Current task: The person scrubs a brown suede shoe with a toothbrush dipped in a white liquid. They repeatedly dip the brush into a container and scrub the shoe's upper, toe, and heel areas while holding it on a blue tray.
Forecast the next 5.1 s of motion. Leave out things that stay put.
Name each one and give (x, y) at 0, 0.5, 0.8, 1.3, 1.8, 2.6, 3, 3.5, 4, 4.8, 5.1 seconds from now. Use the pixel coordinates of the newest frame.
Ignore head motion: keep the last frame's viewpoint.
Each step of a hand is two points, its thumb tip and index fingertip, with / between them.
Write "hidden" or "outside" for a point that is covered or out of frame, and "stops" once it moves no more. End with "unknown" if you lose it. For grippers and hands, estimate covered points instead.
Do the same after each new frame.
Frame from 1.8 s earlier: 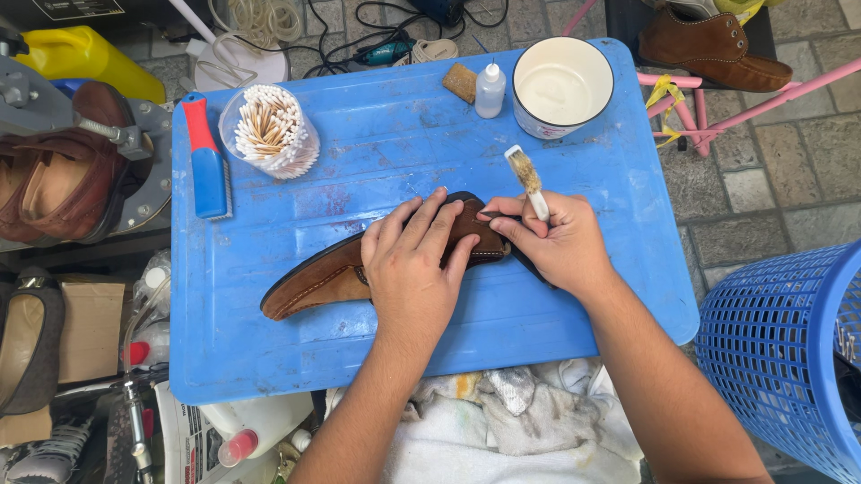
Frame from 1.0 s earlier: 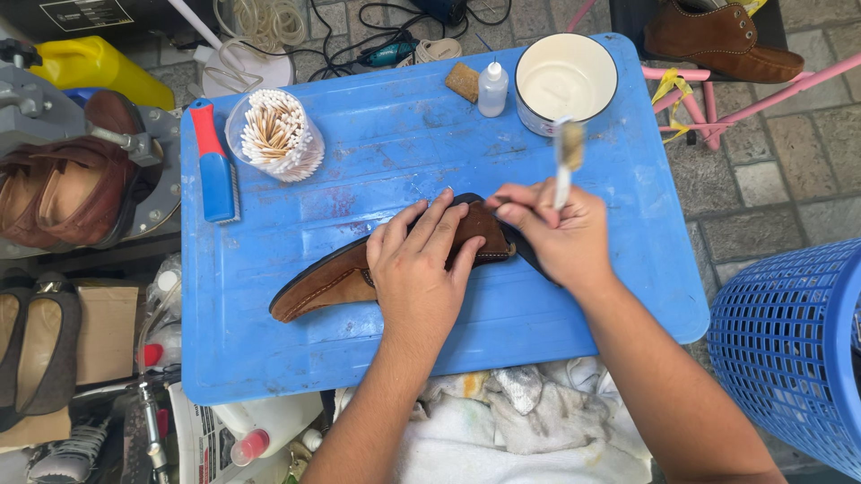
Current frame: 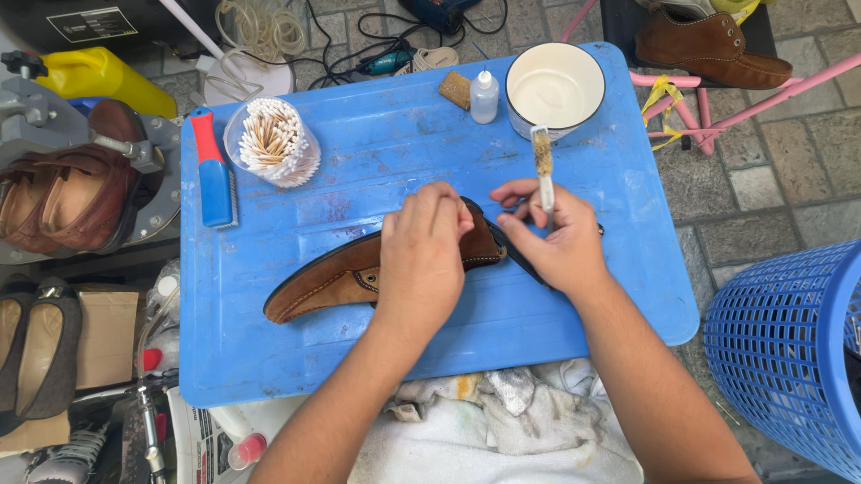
brown suede shoe with buckle: (374, 272) (370, 267) (374, 267) (407, 280) (370, 268) (352, 273) stops
white toothbrush: (545, 181) (516, 184) (514, 184) (518, 181) (516, 181) (548, 169) (535, 179) (526, 172) (508, 199) (549, 178) (547, 181)
black thread snips: (530, 211) (565, 223) (565, 223) (565, 223) (565, 223) (551, 214) (551, 217) (514, 218) (507, 216) (517, 221) (516, 220)
left hand: (465, 226)/(462, 218) (468, 237)/(466, 224) (482, 241)/(481, 227) (464, 207)/(456, 193) (477, 238)/(475, 217) (471, 253)/(463, 209) (469, 240)/(457, 208) (468, 232)/(457, 209) stops
right hand: (502, 220)/(541, 224) (472, 258)/(498, 216) (477, 258)/(508, 223) (471, 260)/(479, 195) (475, 255)/(485, 198) (539, 229)/(563, 211) (554, 220)/(568, 215) (500, 234)/(508, 205) (503, 233)/(513, 216) (497, 233)/(538, 216) (496, 230)/(540, 216)

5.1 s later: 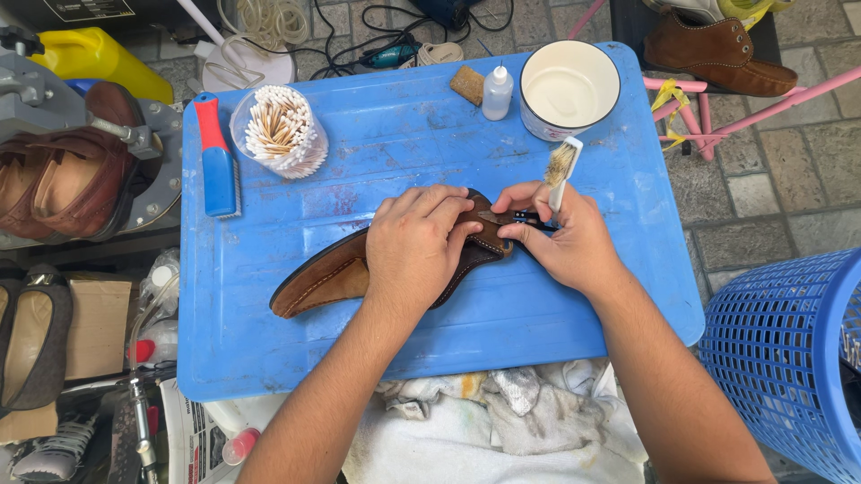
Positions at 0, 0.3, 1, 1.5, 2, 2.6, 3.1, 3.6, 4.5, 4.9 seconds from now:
white toothbrush: (560, 180) (558, 183) (561, 181) (558, 182) (582, 172) (561, 183) (560, 181) (572, 177) (580, 175) (588, 169)
black thread snips: (529, 219) (529, 218) (528, 219) (529, 219) (535, 222) (530, 221) (530, 221) (535, 221) (543, 221) (553, 219)

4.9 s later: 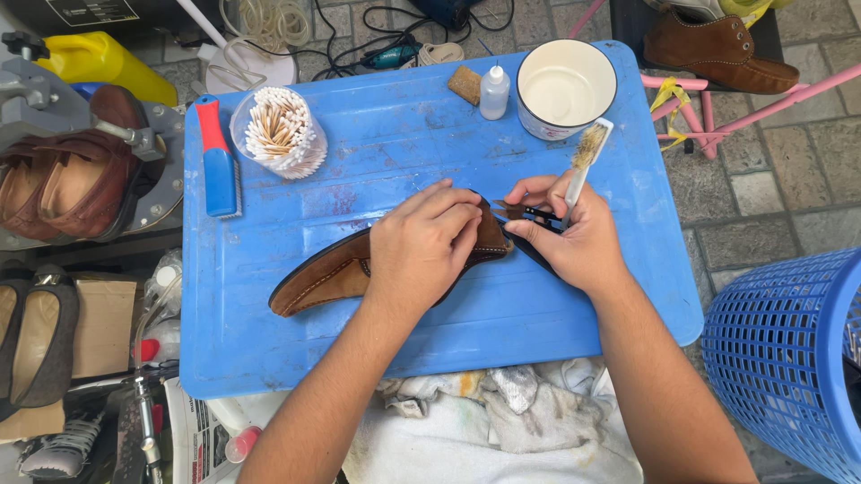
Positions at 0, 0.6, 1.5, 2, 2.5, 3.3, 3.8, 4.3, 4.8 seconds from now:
brown suede shoe with buckle: (366, 263) (364, 265) (426, 256) (387, 255) (385, 256) (386, 250) (387, 243) (331, 228) (328, 244)
white toothbrush: (583, 168) (559, 192) (596, 166) (630, 144) (582, 104) (558, 151) (579, 104) (584, 83) (541, 113)
black thread snips: (542, 216) (537, 223) (570, 203) (544, 254) stops
left hand: (475, 219)/(473, 214) (468, 207)/(462, 197) (427, 224)/(426, 199) (370, 298)/(367, 283) (376, 284)/(369, 280) (386, 278)/(382, 277) (381, 265)/(390, 254) (334, 255)/(337, 241) (359, 264)/(336, 243)
right hand: (512, 225)/(557, 211) (505, 231)/(556, 225) (546, 218)/(564, 192) (595, 194)/(630, 194) (598, 124)/(601, 115) (580, 190)/(580, 156) (599, 127)/(594, 116) (601, 112)/(601, 94) (558, 156)/(557, 131)

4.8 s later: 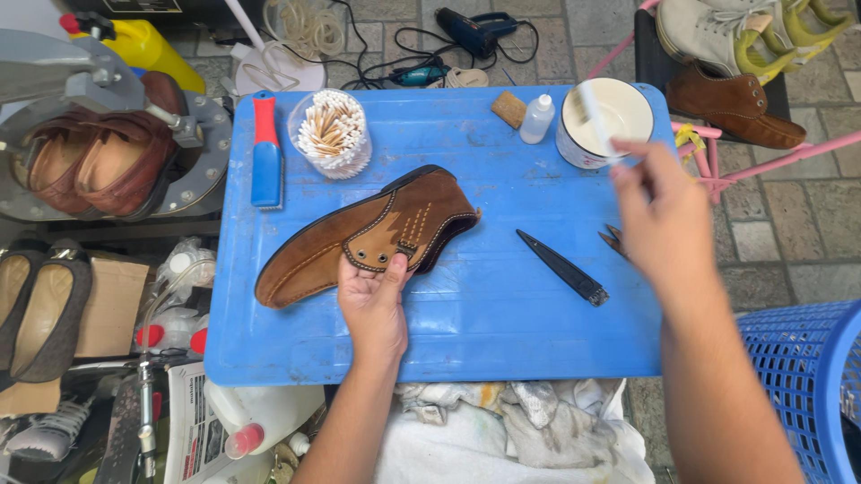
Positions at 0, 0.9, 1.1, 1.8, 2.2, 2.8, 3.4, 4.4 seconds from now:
brown suede shoe with buckle: (371, 234) (388, 231) (388, 231) (389, 231) (387, 229) (390, 238) stops
white toothbrush: (601, 130) (420, 263) (437, 239) (421, 256) (424, 259) (618, 123) (637, 122) (406, 273)
left hand: (401, 257)/(378, 234) (366, 258)/(397, 239) (369, 259)/(399, 241) (345, 264)/(404, 237) (329, 276)/(406, 242) (342, 271)/(399, 239) (352, 271)/(407, 239) (345, 279)/(402, 247)
right hand: (614, 173)/(614, 149) (454, 293)/(444, 268) (454, 284)/(446, 260) (451, 286)/(444, 266) (451, 289)/(442, 273) (632, 143)/(630, 129) (654, 153)/(656, 133) (440, 300)/(429, 280)

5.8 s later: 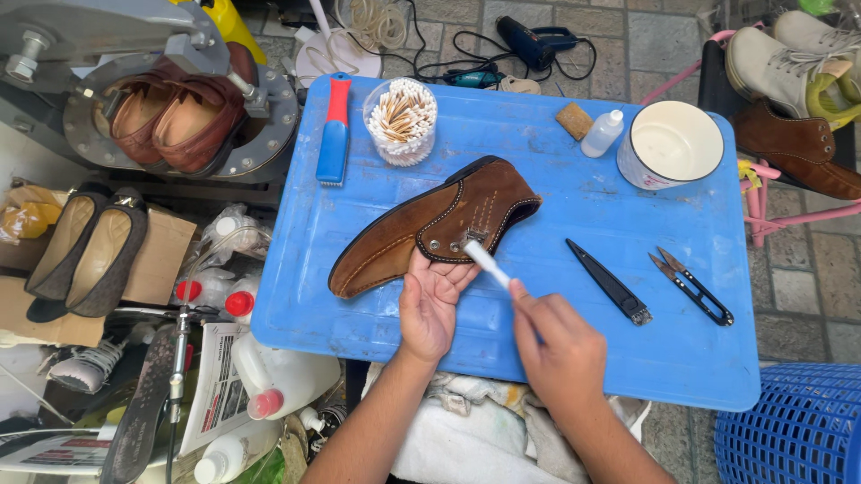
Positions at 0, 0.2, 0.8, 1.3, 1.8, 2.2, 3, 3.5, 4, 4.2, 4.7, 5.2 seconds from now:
white toothbrush: (495, 270) (501, 263) (521, 253) (686, 162) (669, 160) (504, 224) (452, 270) (510, 250) (502, 267) (516, 269) (518, 267) (566, 236)
left hand: (406, 277)/(442, 226) (421, 277)/(442, 227) (419, 272)/(445, 225) (461, 268)/(456, 243) (461, 266)/(455, 240) (419, 257)/(445, 242) (381, 266)/(450, 240) (417, 257)/(448, 245) (424, 263)/(449, 237) (441, 264)/(449, 238) (455, 265)/(452, 246) (423, 267)/(448, 237)
right hand: (514, 307)/(512, 283) (519, 302)/(515, 279) (543, 288)/(542, 270) (711, 172)/(708, 164) (677, 198)/(683, 178) (524, 262)/(519, 239) (489, 296)/(482, 274) (522, 294)/(519, 274) (525, 302)/(525, 280) (533, 305)/(532, 284) (537, 300)/(536, 278) (584, 267)/(585, 246)

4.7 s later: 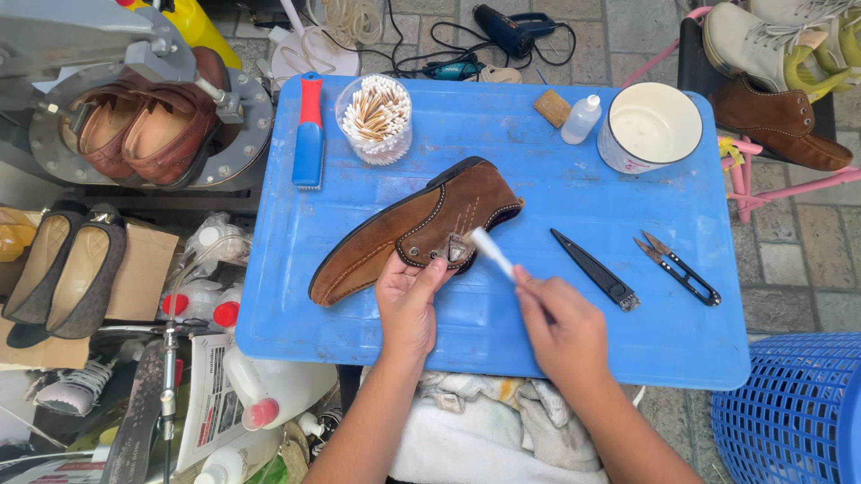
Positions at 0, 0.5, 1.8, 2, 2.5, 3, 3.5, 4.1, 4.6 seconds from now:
white toothbrush: (499, 259) (546, 226) (538, 223) (508, 244) (524, 237) (533, 223) (514, 206) (513, 219) (524, 201)
left hand: (437, 261)/(433, 242) (404, 265)/(429, 233) (378, 265)/(420, 243) (390, 262)/(418, 246) (392, 264)/(418, 248) (395, 265)/(421, 250) (398, 266)/(425, 252) (396, 266)/(423, 251) (416, 270)/(444, 269)
right hand: (520, 291)/(518, 270) (564, 257)/(565, 235) (549, 260)/(547, 238) (529, 281)/(526, 256) (541, 281)/(537, 256) (550, 258)/(547, 236) (535, 247)/(529, 221) (539, 252)/(535, 229) (542, 230)/(542, 215)

